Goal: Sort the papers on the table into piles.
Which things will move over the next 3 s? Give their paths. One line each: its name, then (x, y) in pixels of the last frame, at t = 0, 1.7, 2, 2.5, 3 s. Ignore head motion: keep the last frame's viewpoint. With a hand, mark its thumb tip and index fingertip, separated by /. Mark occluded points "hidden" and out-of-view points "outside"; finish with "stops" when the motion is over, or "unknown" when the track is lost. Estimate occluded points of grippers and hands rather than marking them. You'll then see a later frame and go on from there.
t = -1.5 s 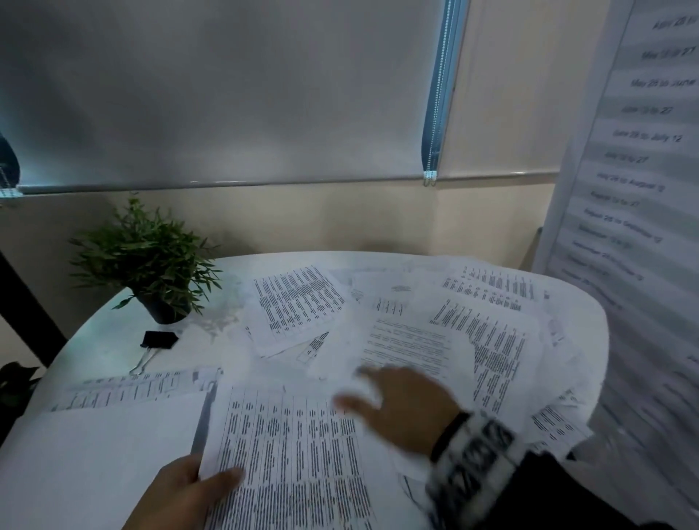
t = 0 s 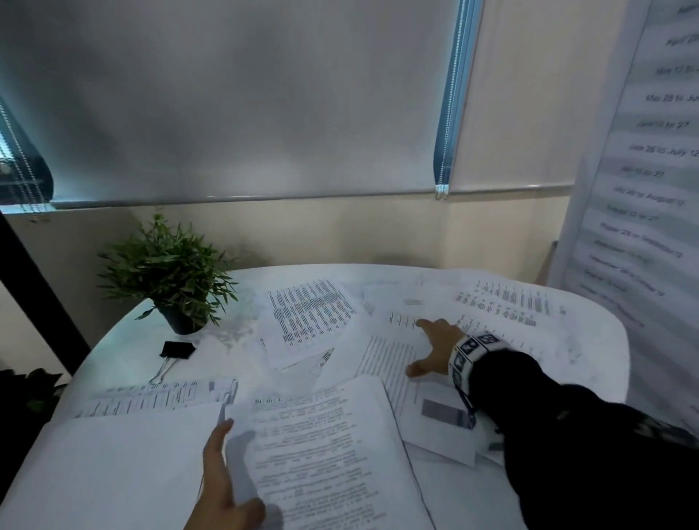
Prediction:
text sheet with grey picture: (406, 388) (307, 451) (306, 451) stops
sheet with printed table: (310, 314) (304, 314) (305, 316) (308, 315) (306, 274)
left hand: (279, 501)/(257, 411) (286, 506)/(283, 469) (280, 506)/(282, 470) (283, 513)/(284, 470) (285, 513)/(287, 477)
right hand: (402, 371)/(418, 319) (338, 351)/(320, 326) (334, 333)/(330, 338) (317, 354)/(319, 345) (331, 279)/(335, 285)

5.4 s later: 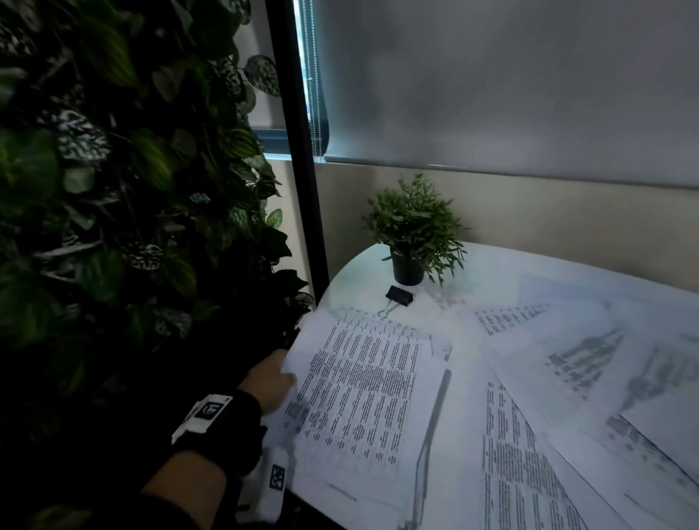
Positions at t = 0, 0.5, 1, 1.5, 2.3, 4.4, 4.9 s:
stack of printed papers: (355, 396) (404, 369) stops
sheet with printed table: (355, 396) (404, 369) stops
stack of table and screenshot pages: hidden outside outside outside outside hidden (530, 425)
sheet with printed table: hidden hidden hidden hidden hidden outside (575, 434)
left hand: (294, 373)/(292, 356) (423, 312)/(422, 313) (676, 425)/(643, 388) outside/(665, 397) outside/(661, 403) unknown

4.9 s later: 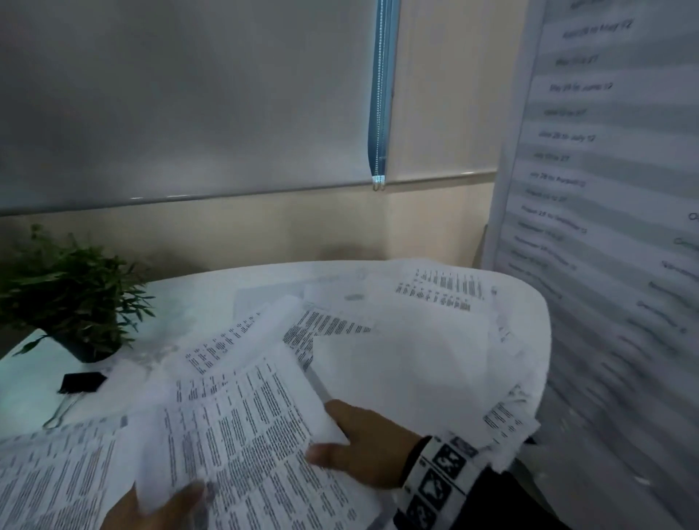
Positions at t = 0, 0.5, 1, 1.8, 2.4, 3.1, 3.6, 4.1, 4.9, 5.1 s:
stack of table and screenshot pages: (251, 448) (259, 460) (272, 471) (303, 472) (265, 475) (269, 420) (295, 367) (284, 362) hidden hidden
sheet with printed table: (257, 448) (265, 466) hidden hidden hidden hidden hidden hidden hidden hidden
sheet with table on one side: (393, 377) (392, 385) (334, 450) (302, 473) (264, 475) hidden hidden hidden hidden hidden
right hand: (301, 446)/(311, 393) (406, 404)/(402, 391) (347, 404)/(344, 404) (350, 440)/(370, 398) (416, 322)/(416, 295) (322, 386)/(362, 323) (355, 381)/(363, 350) (353, 359)/(365, 321) unknown

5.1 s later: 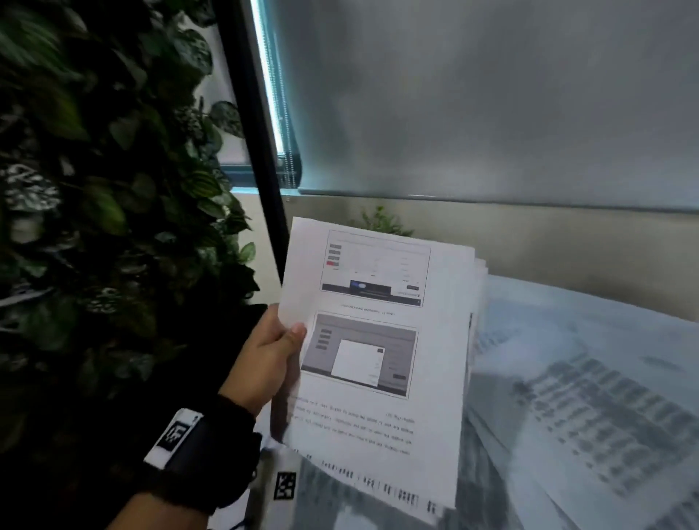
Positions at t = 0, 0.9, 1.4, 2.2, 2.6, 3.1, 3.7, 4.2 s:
stack of printed table pages: hidden (570, 412) (570, 412) (576, 425) (577, 427) outside outside outside

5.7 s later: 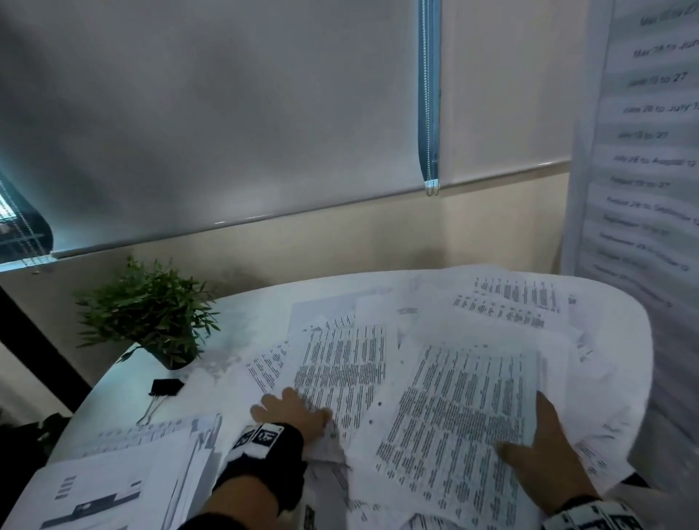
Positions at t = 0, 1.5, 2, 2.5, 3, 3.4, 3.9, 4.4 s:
stack of printed table pages: (453, 426) (360, 390) (274, 402) (294, 428) (314, 456) (304, 462) (313, 469) (316, 493)
sheet with printed table: (339, 377) (360, 391) (273, 403) hidden hidden hidden hidden hidden
mostly blank sheet: (506, 374) (506, 374) (484, 363) (448, 274) (344, 448) (311, 461) (321, 467) (325, 489)
sheet with printed table: hidden hidden hidden hidden (476, 359) (478, 347) (484, 342) (481, 371)
left hand: (330, 409)/(291, 400) (311, 404)/(300, 381) (233, 412)/(215, 391) unknown
right hand: (498, 445)/(514, 386) (415, 398)/(426, 364) (465, 426)/(472, 369) (449, 285)/(440, 264) (414, 427)/(391, 414) (460, 388)/(476, 339) (473, 389)/(479, 383) (498, 365)/(506, 360)

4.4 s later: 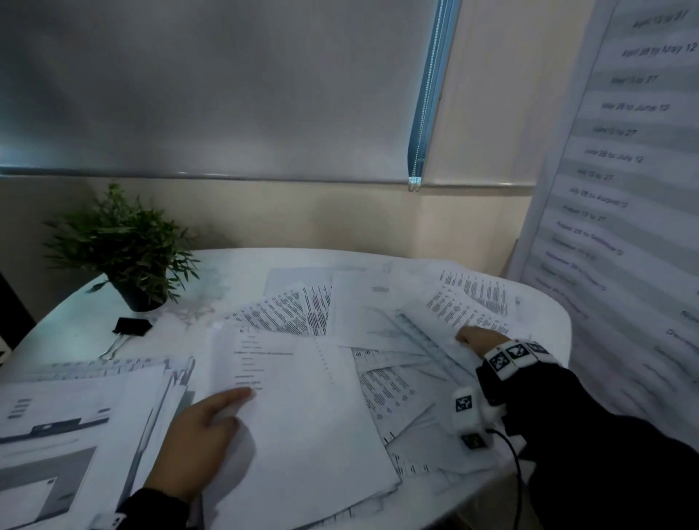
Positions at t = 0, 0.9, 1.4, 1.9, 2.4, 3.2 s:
stack of printed table pages: (295, 426) (313, 436) (312, 455) (303, 439) (296, 322) hidden
sheet with printed table: (442, 344) (313, 437) (309, 461) hidden hidden hidden
sheet with printed table: (470, 311) (449, 327) (338, 359) (304, 428) (297, 311) hidden
left hand: (236, 418)/(259, 395) (258, 419)/(219, 365) (250, 370)/(269, 388) (277, 423)/(251, 374) (266, 368)/(224, 283) unknown
right hand: (457, 341)/(461, 340) (424, 367)/(442, 354) (379, 424)/(335, 405) (351, 427)/(343, 419) (356, 341)/(354, 327) unknown

